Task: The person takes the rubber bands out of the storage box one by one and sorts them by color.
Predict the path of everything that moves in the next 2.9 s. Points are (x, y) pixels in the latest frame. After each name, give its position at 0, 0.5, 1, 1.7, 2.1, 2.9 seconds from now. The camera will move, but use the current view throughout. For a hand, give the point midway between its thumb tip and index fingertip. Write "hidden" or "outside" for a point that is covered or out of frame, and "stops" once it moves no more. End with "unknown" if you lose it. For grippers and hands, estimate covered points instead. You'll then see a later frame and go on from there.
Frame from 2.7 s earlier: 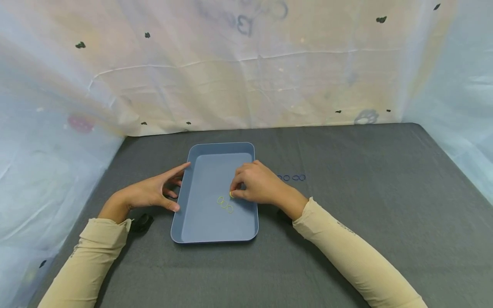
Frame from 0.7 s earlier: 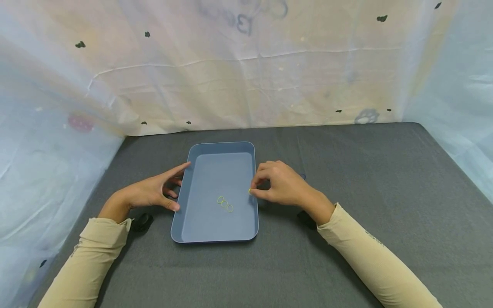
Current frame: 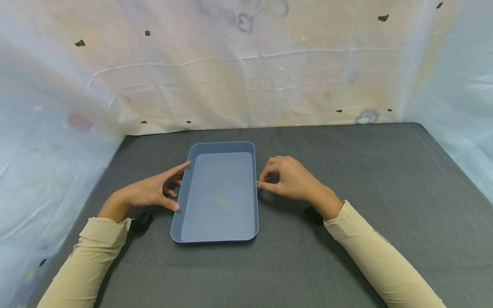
yellow rubber band: (257, 183) (266, 178) (270, 183) (272, 187) stops
right hand: (257, 187) (266, 182) (270, 186) (271, 190) (270, 189) (267, 192)

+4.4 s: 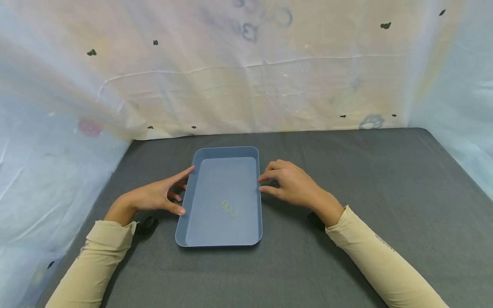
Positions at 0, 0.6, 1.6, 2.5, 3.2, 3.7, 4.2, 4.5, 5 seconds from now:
yellow rubber band: (234, 212) (234, 212) (234, 212) (234, 211) (235, 212) (238, 208) (243, 205) (245, 203) (250, 201)
right hand: (256, 188) (239, 199) (228, 210) (231, 214) (233, 213) (238, 208) (243, 206) (245, 204) (250, 202)

